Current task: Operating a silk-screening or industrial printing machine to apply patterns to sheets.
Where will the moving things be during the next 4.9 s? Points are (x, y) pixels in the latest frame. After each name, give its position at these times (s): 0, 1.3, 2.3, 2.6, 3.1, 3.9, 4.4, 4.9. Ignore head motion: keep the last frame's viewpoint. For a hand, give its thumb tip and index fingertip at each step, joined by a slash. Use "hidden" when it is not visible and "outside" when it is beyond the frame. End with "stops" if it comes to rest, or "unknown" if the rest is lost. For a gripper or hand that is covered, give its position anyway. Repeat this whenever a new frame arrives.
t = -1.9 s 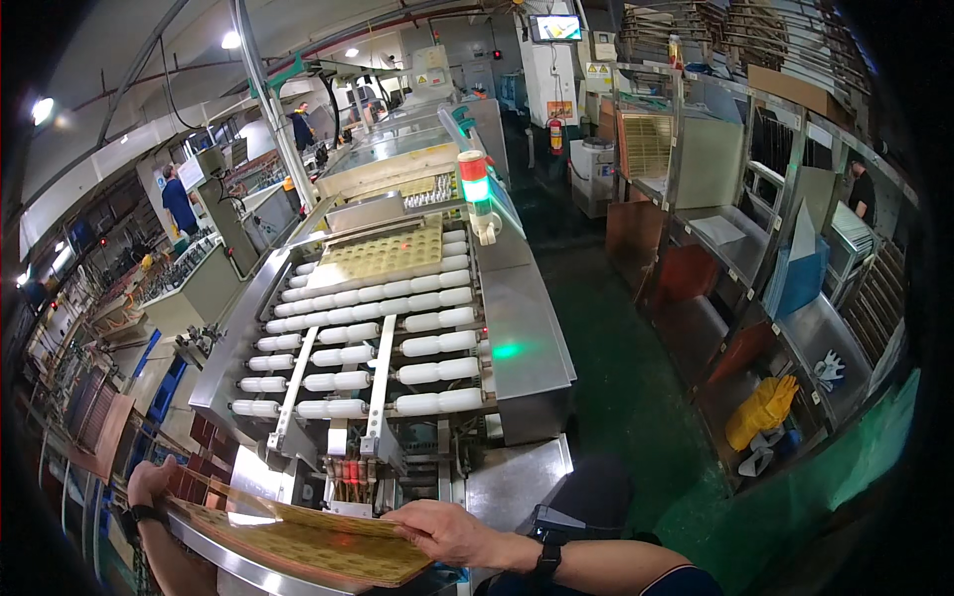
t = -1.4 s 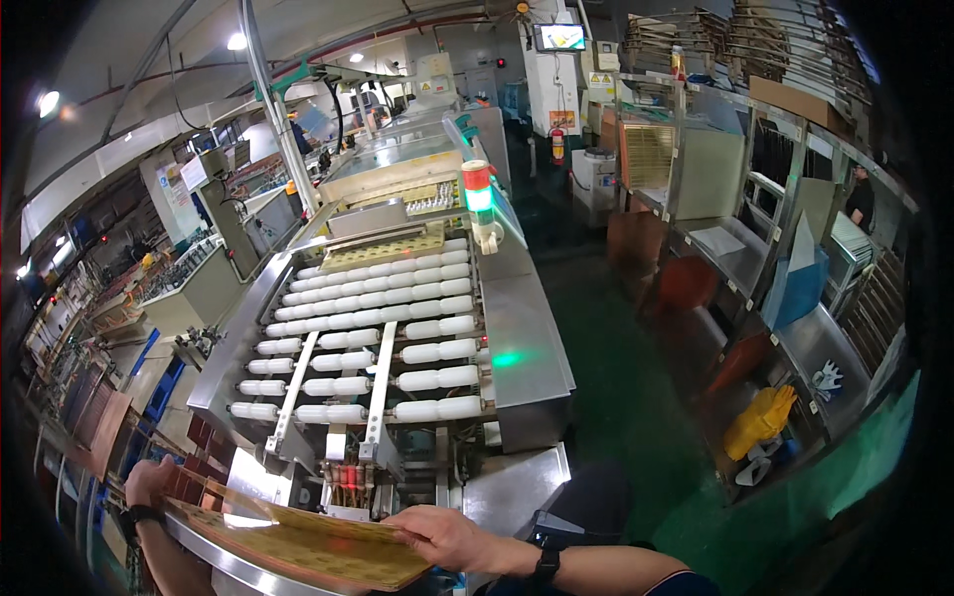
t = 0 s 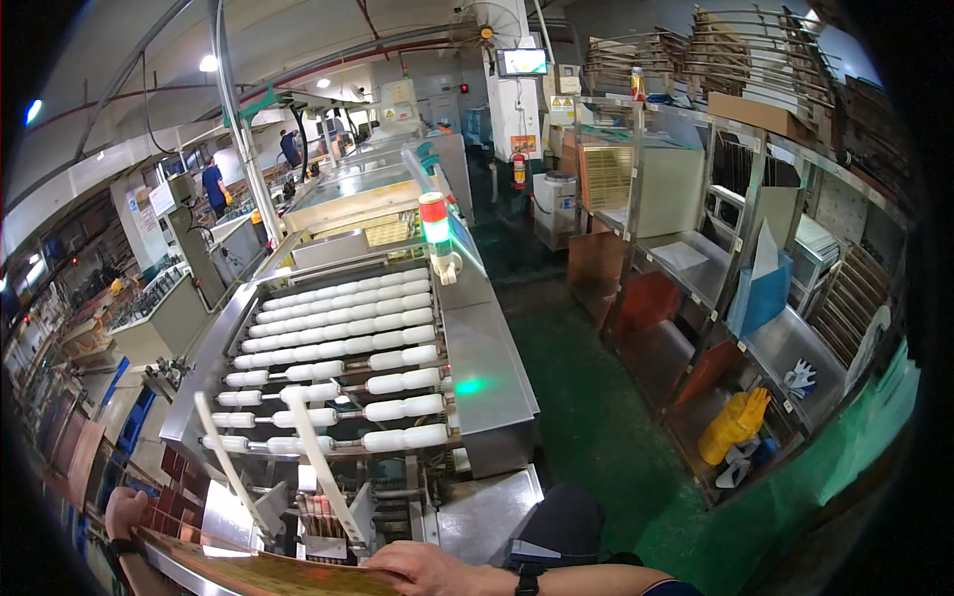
yellow patterned circuit panel: (246, 553) (239, 565) (358, 413) (365, 397) (287, 319) stops
yellow patterned circuit panel: hidden hidden hidden (369, 432) (369, 432) (379, 403) (320, 450) (290, 488)
left hand: (138, 496)/(142, 510) (131, 510)/(131, 525) (230, 361)/(225, 378) (211, 334)/(223, 354) (209, 321)/(217, 346) (249, 324)/(247, 341) (203, 393)/(202, 403) (174, 422)/(174, 429)
right hand: (380, 579)/(370, 570) (390, 592)/(383, 582) (524, 436)/(486, 418) (525, 422)/(500, 401) (499, 473)/(487, 424) (517, 445)/(508, 428) (453, 473)/(451, 468) (420, 526)/(418, 499)

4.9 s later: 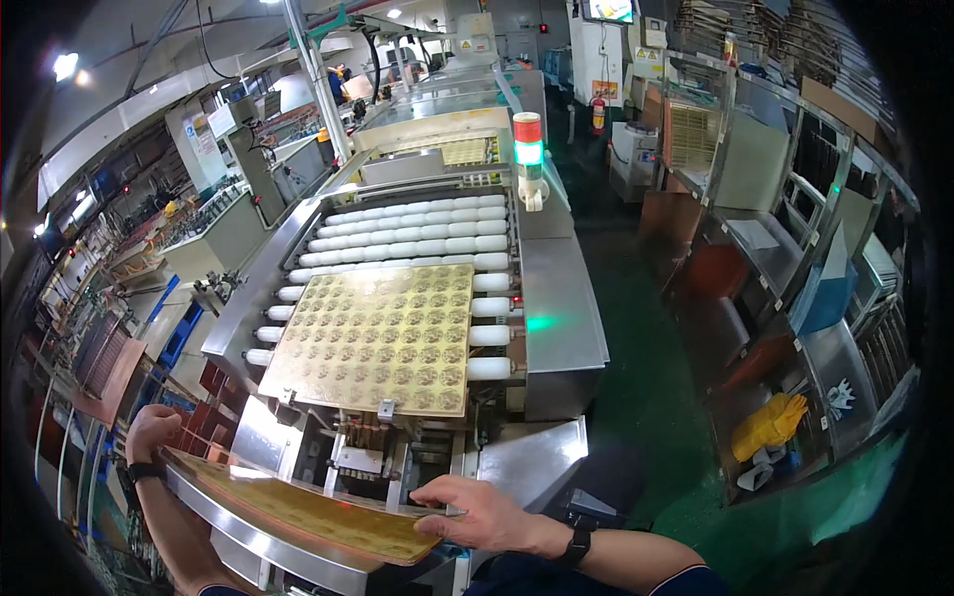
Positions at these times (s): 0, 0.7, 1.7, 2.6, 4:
yellow patterned circuit panel: (291, 487) (239, 548) (237, 553) (226, 553) (223, 555)
left hand: (174, 422)/(175, 428) (117, 491)/(118, 507) (123, 498)/(124, 512) stops
right hand: (420, 525)/(418, 498) (360, 568)/(350, 557) (364, 577)/(355, 565) (372, 578)/(361, 566) (372, 574)/(364, 563)

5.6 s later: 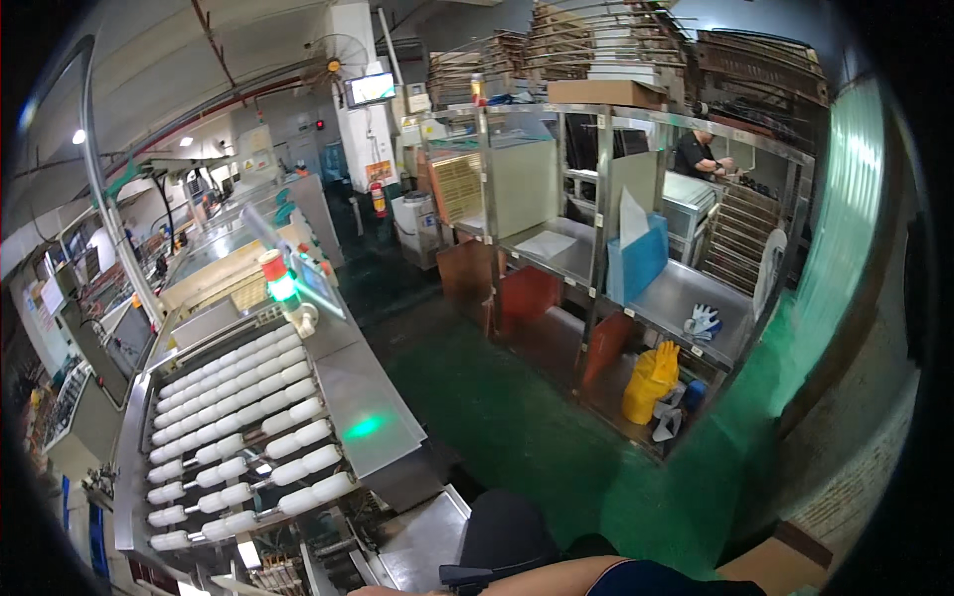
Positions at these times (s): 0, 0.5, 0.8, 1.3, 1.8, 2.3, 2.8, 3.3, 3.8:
yellow patterned circuit panel: hidden hidden hidden outside (213, 585) (175, 413) stops

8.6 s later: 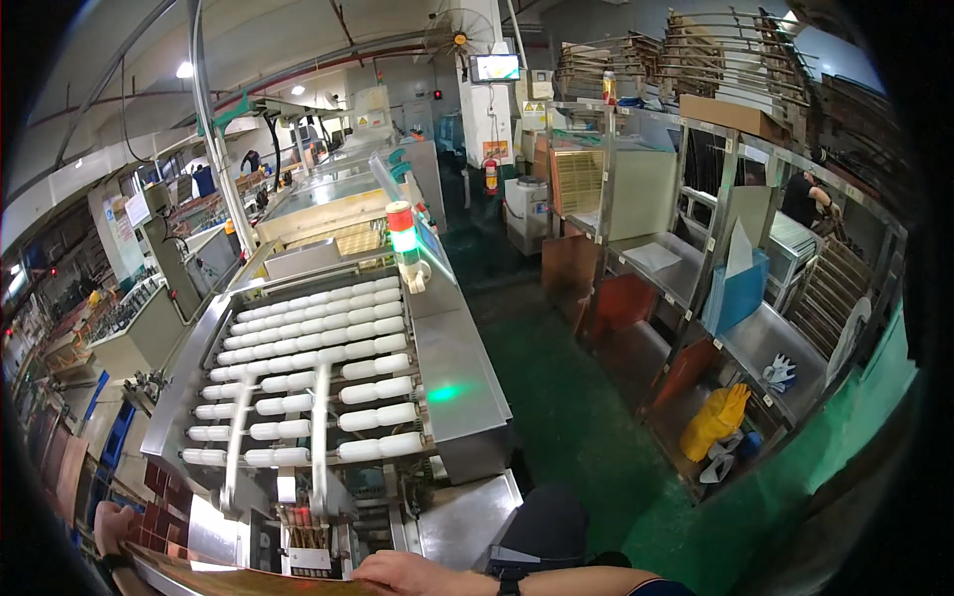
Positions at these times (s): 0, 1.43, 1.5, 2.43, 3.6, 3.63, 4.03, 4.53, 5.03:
yellow patterned circuit panel: (238, 571) (241, 569) (242, 569) (264, 553) (274, 457) stops
yellow patterned circuit panel: hidden hidden hidden hidden (265, 582) (265, 582) (250, 576) (233, 563) (235, 560)
right hand: (362, 590)/(360, 582) (388, 594)/(373, 580) (389, 594)/(374, 580) (397, 581)/(369, 571) outside outside outside (347, 579)/(347, 575) (355, 590)/(351, 574)

